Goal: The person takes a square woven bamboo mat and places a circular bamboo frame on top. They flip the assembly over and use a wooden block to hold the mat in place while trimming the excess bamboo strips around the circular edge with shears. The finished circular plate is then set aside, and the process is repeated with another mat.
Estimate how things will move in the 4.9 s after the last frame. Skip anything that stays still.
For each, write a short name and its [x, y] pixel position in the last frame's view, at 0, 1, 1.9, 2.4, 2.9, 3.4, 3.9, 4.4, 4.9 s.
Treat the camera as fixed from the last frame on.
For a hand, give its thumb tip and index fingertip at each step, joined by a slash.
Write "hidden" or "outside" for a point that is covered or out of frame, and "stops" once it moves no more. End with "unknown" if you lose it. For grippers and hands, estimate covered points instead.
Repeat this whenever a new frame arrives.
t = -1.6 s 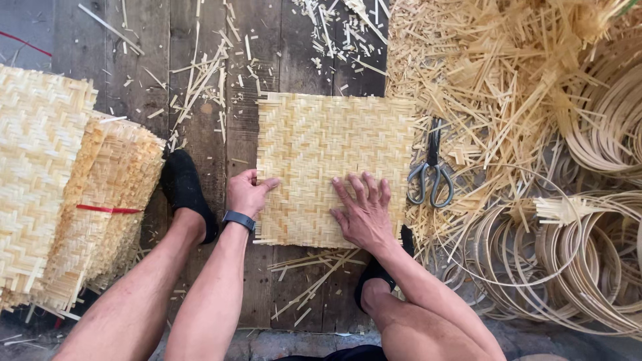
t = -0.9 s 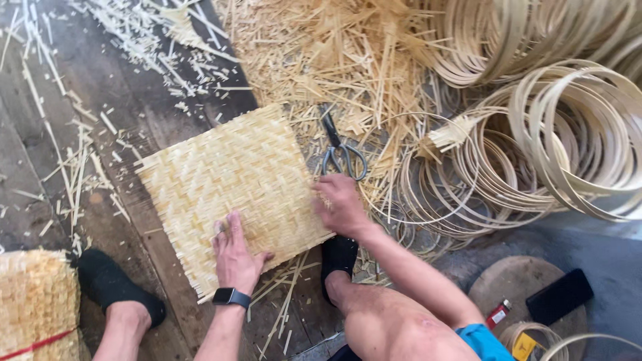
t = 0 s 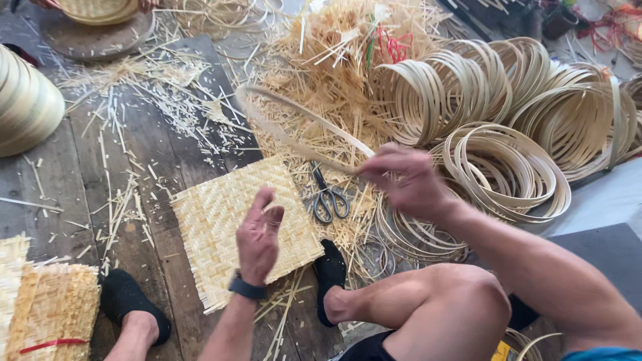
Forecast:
circular bamboo frame: [309, 130] [248, 216] [259, 244] [263, 252] [241, 229] [250, 230] stops
left hand: [279, 212]/[266, 191] [147, 230]/[162, 240] [164, 237]/[177, 253] [177, 240]/[185, 258] [160, 247]/[176, 256] [203, 255]/[195, 248] [207, 260]/[195, 258] [210, 260]/[200, 262] [210, 260]/[204, 264]
right hand: [366, 179]/[360, 173] [306, 183]/[293, 171] [317, 179]/[303, 186] [313, 178]/[311, 198] [302, 190]/[297, 195] [295, 207]/[292, 197] [293, 204]/[294, 197] stops

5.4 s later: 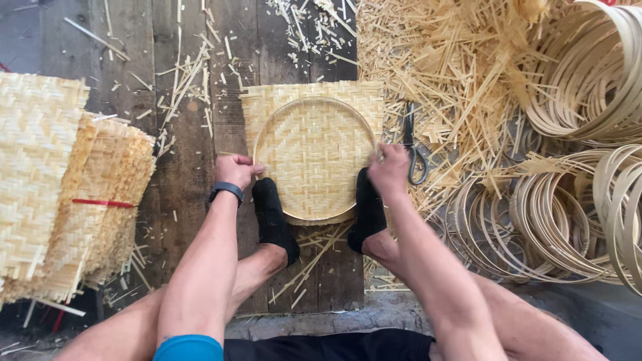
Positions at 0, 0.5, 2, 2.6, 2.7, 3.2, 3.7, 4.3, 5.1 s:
woven bamboo mat: [314, 152] [321, 150] [313, 172] [315, 166] [313, 169] [324, 172] [308, 160] [303, 172] [317, 178]
circular bamboo frame: [315, 158] [324, 160] [313, 172] [315, 165] [315, 169] [326, 171] [308, 161] [303, 173] [317, 178]
left hand: [263, 164]/[250, 162] [319, 98]/[317, 94] [316, 104]/[309, 114] [273, 91]/[265, 83] [260, 122]/[254, 133] [268, 127]/[274, 150] [240, 153]/[227, 163] [234, 154]/[245, 159] [279, 155]/[254, 147]
right hand: [371, 153]/[378, 148] [297, 211]/[295, 178] [355, 111]/[355, 138] [282, 89]/[294, 103] [275, 100]/[290, 112] [282, 105]/[300, 109] [440, 182]/[452, 181] [370, 149]/[356, 158] [369, 164]/[383, 150]

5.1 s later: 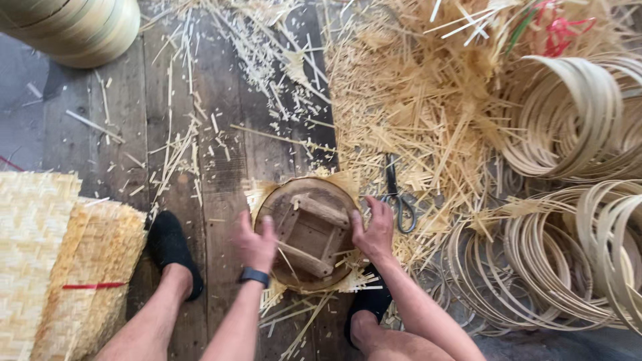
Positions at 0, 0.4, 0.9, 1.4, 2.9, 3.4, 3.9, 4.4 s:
black metal shears: [394, 198] [394, 198] [394, 198] [395, 206] [375, 220] [372, 213] [375, 211] [367, 213]
left hand: [267, 217]/[244, 212] [291, 251]/[282, 223] [309, 231]/[292, 211] [341, 239]/[327, 204] [328, 260]/[337, 223] [329, 261]/[321, 221] [334, 258]/[315, 223] [327, 274]/[319, 231]
right hand: [356, 214]/[368, 198] [322, 235]/[312, 202] [391, 207]/[391, 200] [393, 230]/[400, 225] [380, 219]/[390, 219] [384, 215]/[394, 220] [388, 213]/[394, 213] [375, 215]/[385, 209]

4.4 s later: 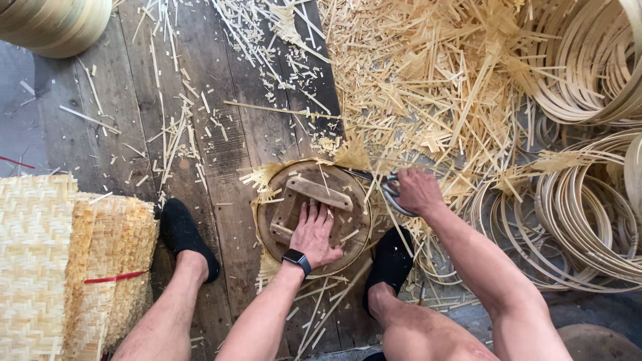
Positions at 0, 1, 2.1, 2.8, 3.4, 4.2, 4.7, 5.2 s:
black metal shears: [383, 183] [364, 183] [354, 180] [380, 185] [364, 184] [372, 183] stops
left hand: [339, 251]/[329, 207] [352, 222]/[309, 188] [331, 254]/[333, 204] [342, 224]/[314, 193] [339, 239]/[322, 199] [317, 266]/[328, 221] [306, 272]/[327, 229] [311, 267]/[326, 231]
right hand: [391, 186]/[403, 178] [371, 190]/[383, 170] [370, 168]/[379, 171] [382, 188]/[395, 179] [376, 177]/[385, 172] [390, 184]/[394, 183] [377, 190]/[388, 186] [382, 188]/[394, 188]

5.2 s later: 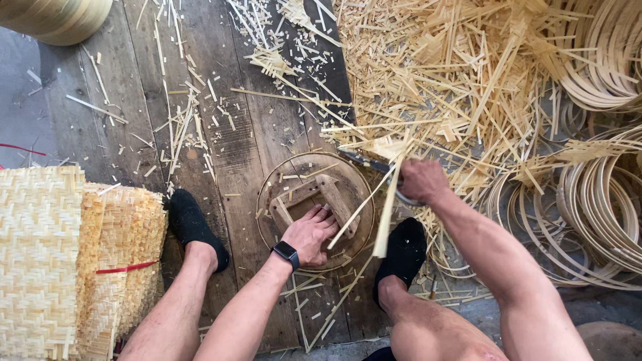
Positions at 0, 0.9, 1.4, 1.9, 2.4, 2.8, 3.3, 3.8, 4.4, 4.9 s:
woven bamboo mat: [315, 212] hidden hidden hidden hidden hidden hidden [330, 162] [271, 177] outside
circular bamboo frame: [315, 212] [317, 212] [318, 210] [315, 216] [321, 209] [321, 178] [323, 192] [330, 162] [271, 177] outside
round wooden block: [315, 212] [319, 212] [320, 210] [315, 217] [321, 210] [321, 180] [323, 192] [346, 179] [380, 215] [377, 209]
black metal shears: [385, 172] [423, 161] stops
left hand: [323, 258]/[339, 222] [342, 149]/[330, 151] [332, 148]/[326, 147] [266, 195]/[263, 197] [267, 223]/[268, 231] [306, 234]/[302, 232] [295, 228]/[293, 231] [304, 216]/[294, 189] [265, 228]/[272, 225] [276, 144]/[266, 122]
right hand: [397, 178]/[410, 179] [364, 194]/[371, 192] [373, 204]/[377, 199] [430, 150]/[433, 148] [376, 213]/[380, 205] [375, 198]/[377, 194] [376, 199]/[383, 190] [339, 191]/[335, 172] [412, 211]/[397, 204] [419, 199]/[393, 191]

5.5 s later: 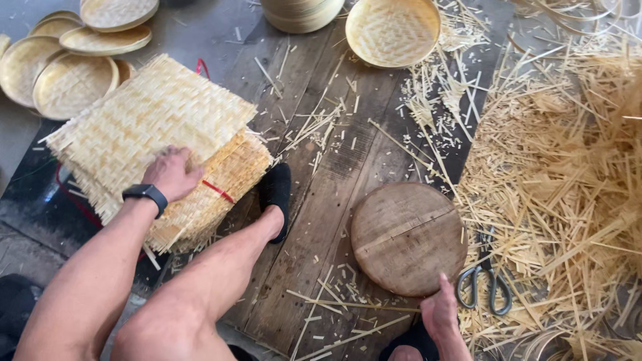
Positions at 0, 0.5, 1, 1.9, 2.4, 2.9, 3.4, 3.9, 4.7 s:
round wooden block: [408, 239] [390, 219] [390, 219] [390, 219] [390, 219] hidden hidden hidden hidden
woven bamboo mat: [152, 128] [133, 127] [384, 167] [406, 220] [450, 241] [410, 212] [404, 211] [403, 213] [394, 215]
left hand: [202, 171]/[186, 155] [134, 176]/[128, 160] [329, 231]/[361, 224] [347, 213]/[338, 210] [406, 286]/[411, 275] [355, 221]/[350, 222] [347, 210]/[340, 201] [382, 258]/[386, 215] [378, 250]/[375, 206]
right hand: [441, 273]/[432, 262] [409, 286]/[396, 292] [469, 272]/[440, 264] [410, 250]/[436, 231] [392, 258]/[404, 237] [384, 257]/[398, 233] [382, 253]/[398, 224] [397, 256]/[409, 225] outside

